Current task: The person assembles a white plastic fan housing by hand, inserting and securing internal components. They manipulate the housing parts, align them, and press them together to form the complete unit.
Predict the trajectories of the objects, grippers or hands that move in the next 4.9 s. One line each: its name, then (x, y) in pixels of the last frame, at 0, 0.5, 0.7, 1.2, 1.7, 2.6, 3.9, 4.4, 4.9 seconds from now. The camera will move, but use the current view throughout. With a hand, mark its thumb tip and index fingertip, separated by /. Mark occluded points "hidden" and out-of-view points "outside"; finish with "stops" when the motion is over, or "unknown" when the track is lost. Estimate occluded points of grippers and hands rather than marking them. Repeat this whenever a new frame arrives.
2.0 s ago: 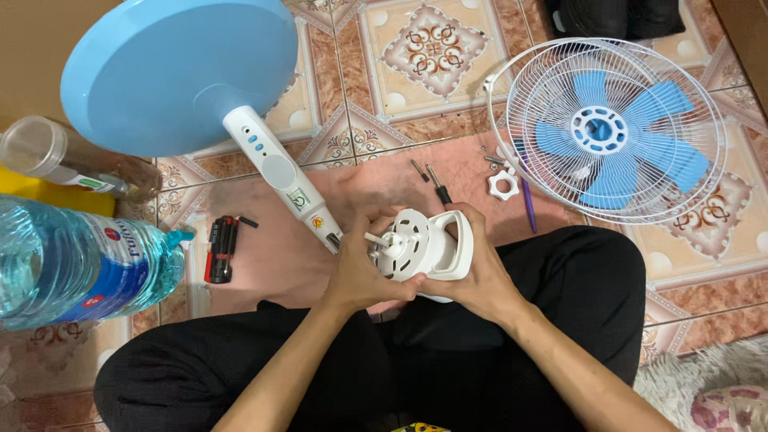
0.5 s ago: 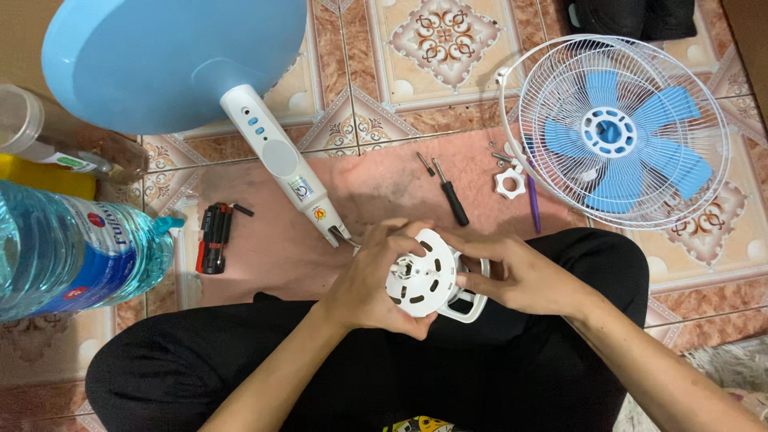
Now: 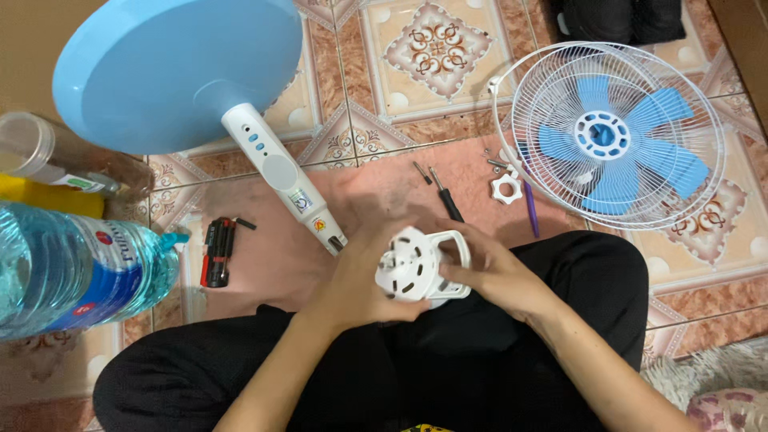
white fan motor housing: (439, 269) (407, 294) (398, 303) (409, 295) (421, 312) (430, 282) (410, 282) (416, 274) (419, 265)
round white slotted motor cover: (407, 265) (381, 300) (370, 310) (382, 292) (402, 311) (403, 287) (428, 273) (447, 252) (473, 251)
left hand: (431, 311)/(416, 223) (393, 353)/(391, 256) (380, 364)/(382, 264) (407, 354)/(385, 259) (411, 370)/(394, 279) (399, 292)/(380, 246) (428, 314)/(399, 265) (420, 289)/(396, 254) (425, 296)/(402, 252)
right hand: (438, 276)/(433, 229) (404, 320)/(405, 268) (392, 333)/(392, 277) (408, 315)/(404, 260) (416, 280)/(412, 275) (418, 230)/(417, 238) (455, 314)/(396, 251) (466, 299)/(410, 226) (481, 294)/(447, 224)

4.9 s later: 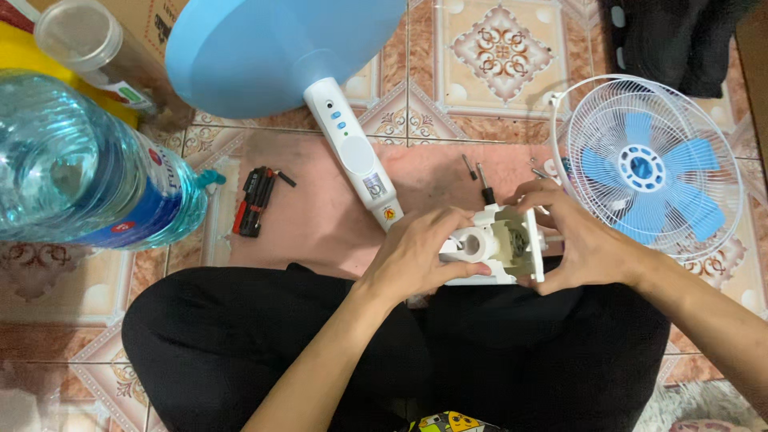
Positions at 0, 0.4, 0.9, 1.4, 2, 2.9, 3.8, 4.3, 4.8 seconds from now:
white fan motor housing: (480, 250) (475, 253) (473, 254) (477, 271) (500, 267) (520, 271) (510, 254) (519, 246) (519, 247)
round white slotted motor cover: (533, 246) (538, 236) (522, 235) (494, 262) (491, 258) (492, 268) (496, 269) stops
left hand: (489, 278)/(470, 232) (490, 268)/(474, 227) (480, 269)/(466, 230) (500, 318)/(484, 229) (475, 317)/(469, 229) (482, 319)/(500, 229) (508, 315)/(494, 226) (517, 307)/(498, 219) (513, 308)/(501, 223)
right hand: (528, 289)/(516, 215) (529, 277)/(519, 207) (523, 283)/(493, 210) (502, 314)/(488, 219) (515, 322)/(520, 220) (504, 309)/(516, 238) (528, 240)/(525, 225) (494, 277)/(482, 267) (505, 286)/(508, 262)

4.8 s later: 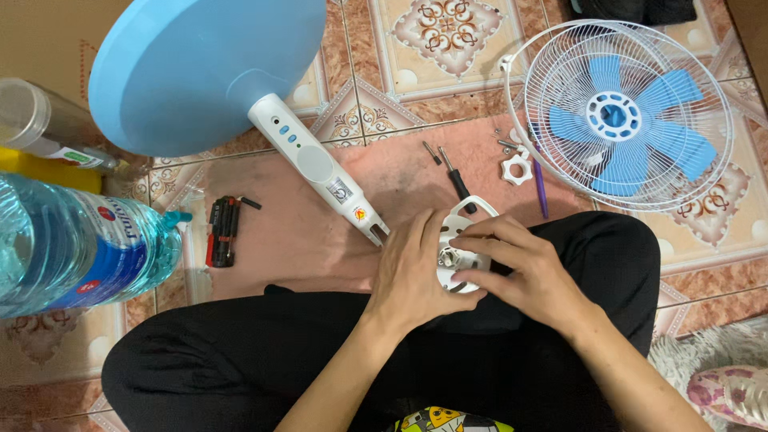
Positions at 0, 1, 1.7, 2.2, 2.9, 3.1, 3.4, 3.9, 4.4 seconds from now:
white fan motor housing: (468, 234) (480, 235) (488, 242) (479, 235) (482, 237) (480, 238) (465, 253) (438, 230) (422, 211)
round white slotted motor cover: (452, 256) (459, 262) (463, 258) (466, 256) (459, 261) (458, 262) (444, 279) (378, 225) (361, 206)
left hand: (478, 296)/(448, 213) (481, 301)/(464, 214) (482, 299)/(463, 204) (471, 297)/(469, 213) (475, 316)/(464, 217) (468, 314)/(458, 236) (446, 323)/(448, 244) (404, 248)/(386, 179) (374, 196)/(379, 157)
right hand: (458, 277)/(455, 253) (458, 276)/(455, 268) (460, 285)/(516, 223) (444, 283)/(528, 216) (433, 295)/(510, 224) (435, 295)/(503, 223) (475, 270)/(480, 234) (454, 228)/(505, 162) (424, 203)/(440, 181)

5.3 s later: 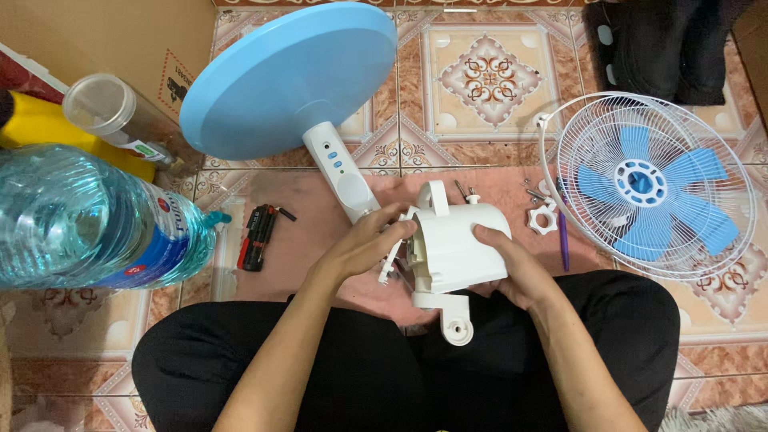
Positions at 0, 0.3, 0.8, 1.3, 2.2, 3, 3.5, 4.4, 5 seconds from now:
round white slotted motor cover: (397, 244) (399, 247) (388, 256) (376, 225) (396, 217) (415, 242) (502, 223) (644, 180) (631, 178)
left hand: (419, 231)/(426, 218) (418, 232)/(428, 222) (414, 226)/(413, 236) (380, 197)/(387, 189) (348, 188)/(406, 170) (383, 209)/(436, 204) (447, 203)/(479, 203) (507, 200)/(519, 194) (499, 178)/(503, 168)
right hand: (477, 236)/(471, 239) (481, 232)/(471, 245) (474, 221)/(460, 245) (497, 233)/(477, 241) (460, 234)/(477, 236) (464, 289)/(462, 279) (504, 267)/(499, 261) (640, 222)/(643, 218) (621, 213)/(623, 215)

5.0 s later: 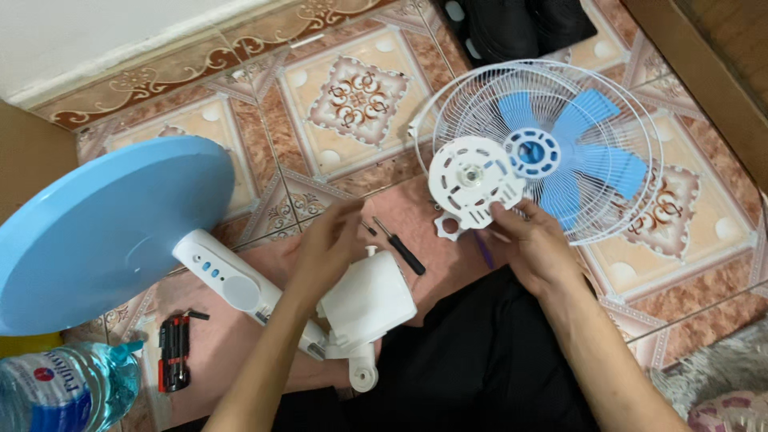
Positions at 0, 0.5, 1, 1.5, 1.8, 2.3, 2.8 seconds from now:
white fan motor housing: (366, 300) (366, 300) (366, 300) (355, 309) (360, 305) (377, 284) (384, 265)
round white slotted motor cover: (474, 180) (379, 100) (495, 124) (466, 146) stops
blue fan base with white column: (150, 240) (150, 240) (159, 242) (169, 226) (140, 207) (81, 216) (81, 214)
left hand: (358, 220)/(367, 203) (312, 301)/(311, 273) (290, 348)/(298, 320) (287, 297)/(279, 294) (259, 284)/(260, 285) (173, 276)/(223, 263) (260, 292)/(169, 277)
right hand: (494, 208)/(500, 206) (392, 120)/(393, 121) (504, 131)/(505, 121) (389, 382)/(345, 268) (381, 358)/(346, 272) (361, 356)/(412, 264) (348, 319)/(425, 241)

